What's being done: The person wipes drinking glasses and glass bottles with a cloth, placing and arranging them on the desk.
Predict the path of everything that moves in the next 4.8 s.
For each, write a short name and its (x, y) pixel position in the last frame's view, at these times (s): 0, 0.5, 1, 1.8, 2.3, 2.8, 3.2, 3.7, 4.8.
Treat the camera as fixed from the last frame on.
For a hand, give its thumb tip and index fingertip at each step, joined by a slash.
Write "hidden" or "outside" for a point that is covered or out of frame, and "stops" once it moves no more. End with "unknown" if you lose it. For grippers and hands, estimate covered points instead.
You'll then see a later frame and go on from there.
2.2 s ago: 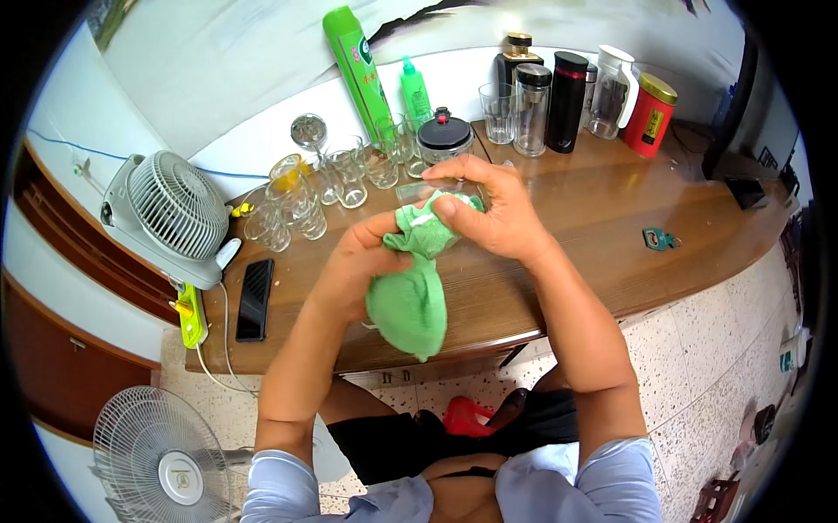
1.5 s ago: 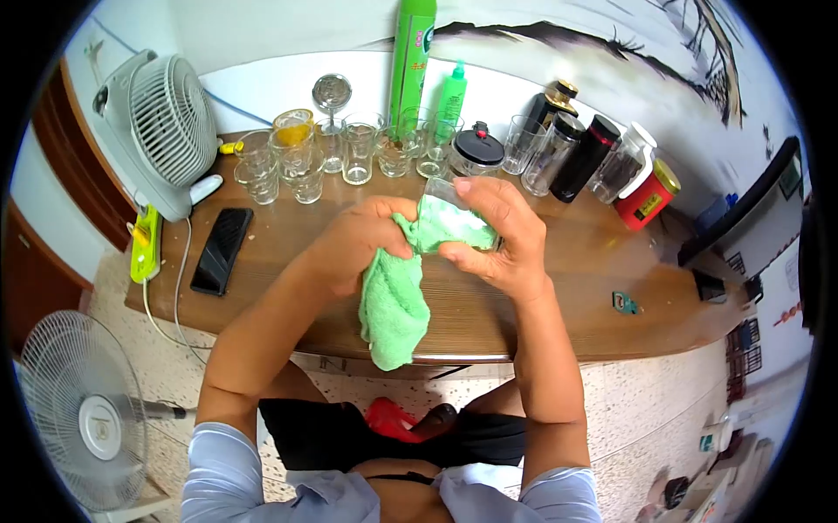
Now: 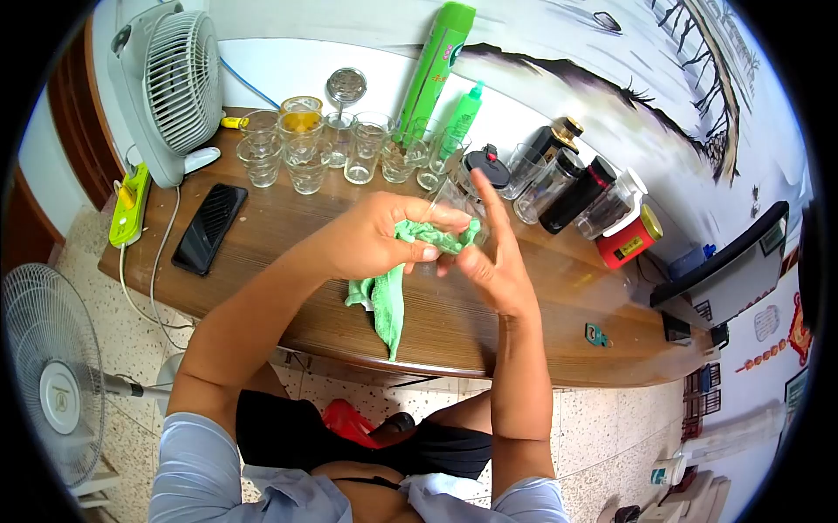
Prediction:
green cleaning cloth: (393, 272) (386, 281) (398, 282) (420, 247) (417, 274) (373, 196) (388, 278) (385, 293) (387, 222)
clear faceted drinking glass: (453, 229) (446, 233) (454, 229) (462, 231) (478, 222) (383, 273) (425, 222) (342, 147) (376, 176)
left hand: (440, 255)/(464, 224) (425, 270)/(456, 235) (429, 267)/(466, 230) (414, 182)/(455, 187) (429, 212)/(459, 215) (356, 123)/(382, 114) (419, 170)/(435, 173) (315, 100)/(348, 120) (358, 142)/(389, 157)
right hand: (450, 246)/(468, 182) (439, 259)/(442, 199) (440, 259)/(455, 194) (423, 239)/(482, 199) (441, 220)/(497, 208) (373, 299)/(411, 230) (407, 234)/(477, 175) (444, 239)/(428, 229) (419, 160)/(424, 152)

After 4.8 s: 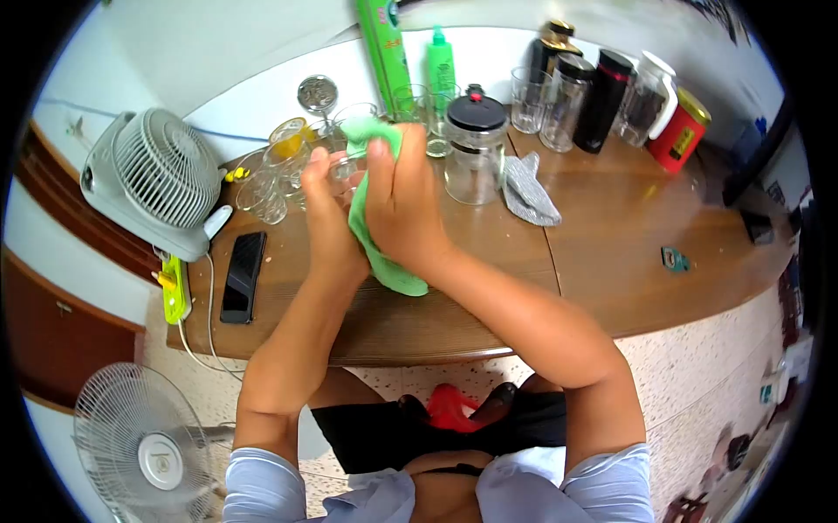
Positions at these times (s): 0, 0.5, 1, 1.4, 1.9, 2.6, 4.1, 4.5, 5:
green cleaning cloth: (373, 220) (367, 192) (378, 230) (393, 231) (391, 235) (397, 238) (411, 227) (368, 244) (326, 202)
clear faceted drinking glass: (350, 177) (325, 171) (329, 170) (347, 180) (352, 188) (364, 189) (372, 193) (358, 182) (320, 176)
glass teapot with black lid: (474, 149) (474, 149) (475, 153) (475, 156) (500, 115) (490, 117) stops
left hand: (311, 155)/(356, 150) (281, 158)/(331, 147) (290, 149)/(349, 137) (310, 147)/(367, 155) (317, 143)/(365, 152) (330, 144)/(374, 155) (330, 158)/(376, 164) (311, 158)/(349, 159) (284, 159)/(334, 152)
right hand: (376, 143)/(381, 130) (365, 164)/(384, 152) (371, 120)/(427, 65) (454, 144)/(484, 84) (487, 101)/(525, 67) (472, 119)/(519, 76) (388, 121)/(395, 144) (343, 166)/(361, 150) (318, 214)/(331, 161)

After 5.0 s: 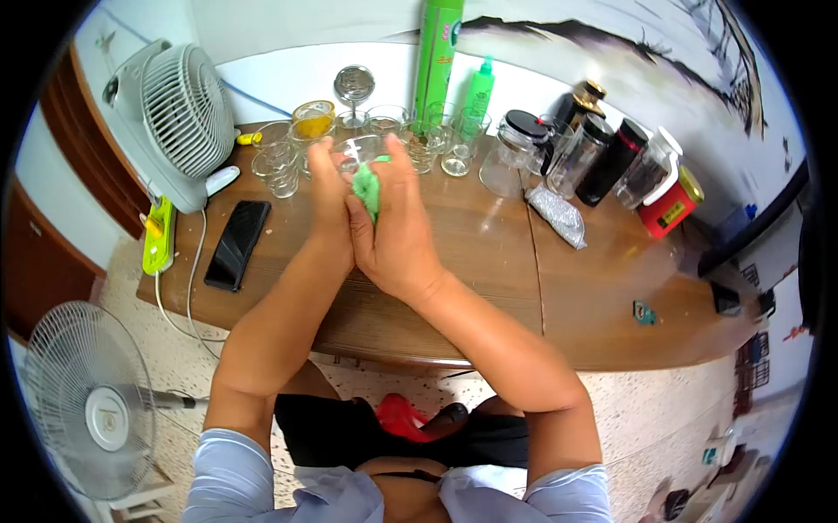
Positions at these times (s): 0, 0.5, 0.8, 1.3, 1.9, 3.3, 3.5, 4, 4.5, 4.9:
green cleaning cloth: (367, 190) (395, 195) (426, 210) (409, 222) (387, 204) (361, 198) (424, 173) (410, 177) (376, 222) (421, 187)
clear faceted drinking glass: (357, 163) (370, 173) (399, 196) hidden hidden (373, 160) (375, 161) (380, 162) (385, 164) (385, 194)
left hand: (330, 137)/(376, 145) (361, 146)/(402, 156) (388, 159)/(424, 166) (380, 158)/(417, 164) (361, 157)/(401, 160) (336, 130)/(391, 150) (377, 149)/(422, 158) (379, 150)/(422, 151) (340, 139)/(391, 141) (371, 148)/(417, 144)
right hand: (354, 199)/(383, 153) (385, 182)/(409, 154) (442, 138)/(460, 131) (400, 181)/(426, 148) (375, 204)/(391, 168) (352, 233)/(360, 213) (410, 179)/(431, 155) (406, 178)/(426, 157) (356, 226)/(359, 196) (425, 172)/(442, 150)

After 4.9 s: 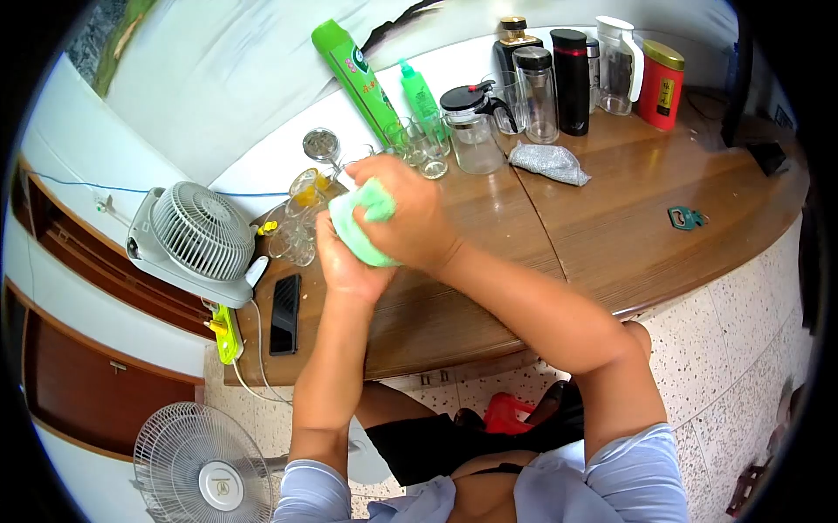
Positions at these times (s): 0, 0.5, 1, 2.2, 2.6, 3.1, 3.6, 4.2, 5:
green cleaning cloth: (363, 220) (373, 221) (357, 228) (365, 220) (329, 261) (373, 223) (353, 218) (346, 258) (339, 259)
clear faceted drinking glass: (359, 233) (358, 243) hidden hidden (340, 208) (358, 233) (344, 228) (327, 213) (325, 212)
left hand: (328, 204)/(363, 180) (326, 206)/(365, 176) (316, 202)/(355, 177) (317, 192)/(368, 166) (302, 208)/(338, 191) (323, 197)/(370, 176) (315, 201)/(354, 186) (302, 203)/(340, 182) (301, 211)/(334, 189)
right hand: (362, 205)/(360, 182) (371, 184)/(370, 156) (351, 209)/(348, 185) (360, 184)/(357, 153) (337, 266)/(317, 259) (356, 184)/(365, 152) (343, 205)/(348, 164) (337, 242)/(324, 194) (345, 264)/(317, 226)

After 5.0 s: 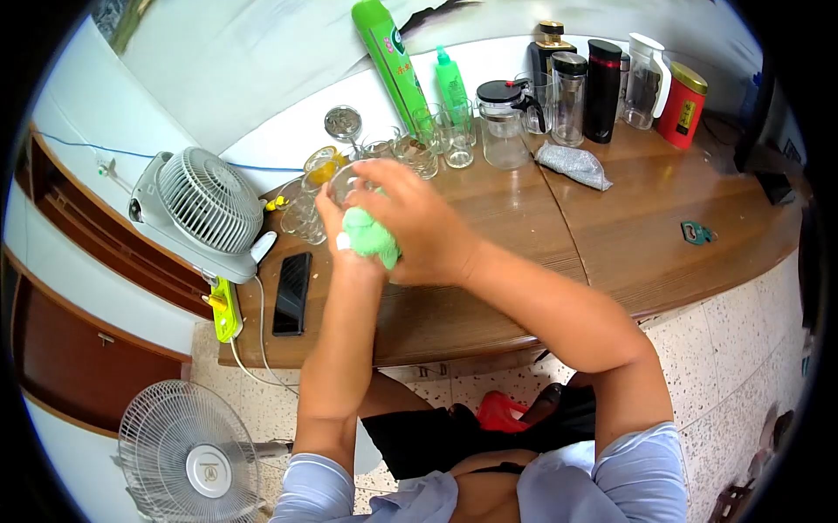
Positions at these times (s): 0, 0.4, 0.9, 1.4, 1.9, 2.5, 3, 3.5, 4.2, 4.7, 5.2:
green cleaning cloth: (371, 235) (414, 197) (371, 242) (393, 217) (410, 230) (465, 178) (401, 204) (434, 151) (421, 158) (380, 216) (372, 242)
clear faceted drinking glass: (351, 187) (391, 201) (352, 191) (373, 197) (374, 207) (454, 248) (376, 195) (403, 209) (412, 211) (391, 197) (371, 185)
left hand: (326, 184)/(363, 165) (363, 176)/(397, 169) (333, 184)/(372, 166) (344, 179)/(385, 167) (335, 179)/(370, 165) (428, 185)/(469, 199) (349, 177)/(392, 161) (362, 178)/(400, 168) (365, 168)/(397, 163) (345, 163)/(386, 154) (342, 177)/(375, 166)
right hand: (374, 242)/(353, 197) (395, 154)/(399, 134) (362, 240)/(359, 207) (391, 184)/(395, 148) (381, 170)/(395, 160) (457, 75)/(460, 85) (380, 196)/(388, 155) (411, 138)/(422, 128) (399, 153)/(412, 128) (375, 215)/(358, 177) (360, 255)/(337, 233)

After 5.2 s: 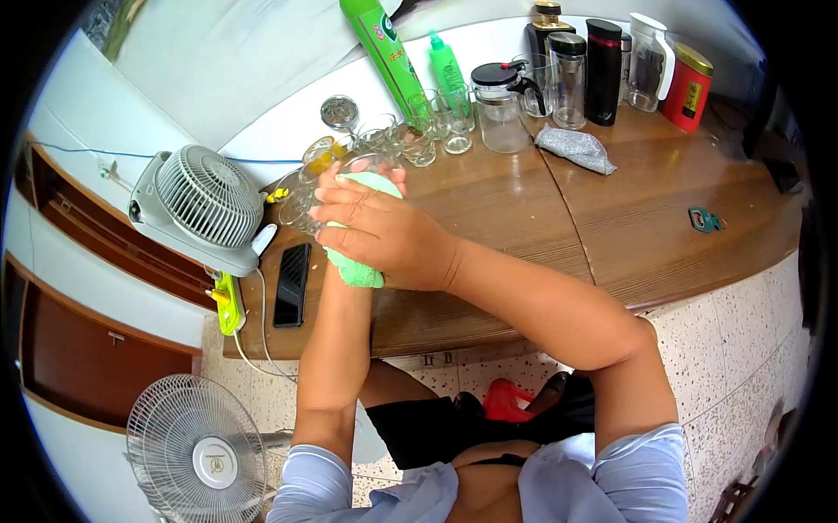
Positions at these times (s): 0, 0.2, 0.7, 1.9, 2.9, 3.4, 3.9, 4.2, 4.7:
green cleaning cloth: (360, 233) (388, 169) (373, 207) (376, 223) (393, 173) (376, 185) (399, 162) (402, 148) (416, 150)
clear faceted drinking glass: (364, 174) (390, 210) hidden (355, 164) (372, 202) (372, 215) (389, 195) (391, 191) (395, 185)
left hand: (334, 167)/(367, 155) (353, 163)/(386, 150) (332, 162)/(369, 143) (323, 167)/(359, 152) (330, 151)/(373, 141) (304, 155)/(342, 136) (341, 145)/(404, 159) (379, 161)/(371, 137) (344, 145)/(409, 158)
right hand: (350, 246)/(324, 225) (373, 170)/(369, 137) (365, 197)/(346, 167) (374, 223)/(346, 213) (364, 171)/(364, 146) (346, 195)/(359, 172) (373, 169)/(379, 144) (372, 151)/(393, 138) (377, 140)/(397, 122)

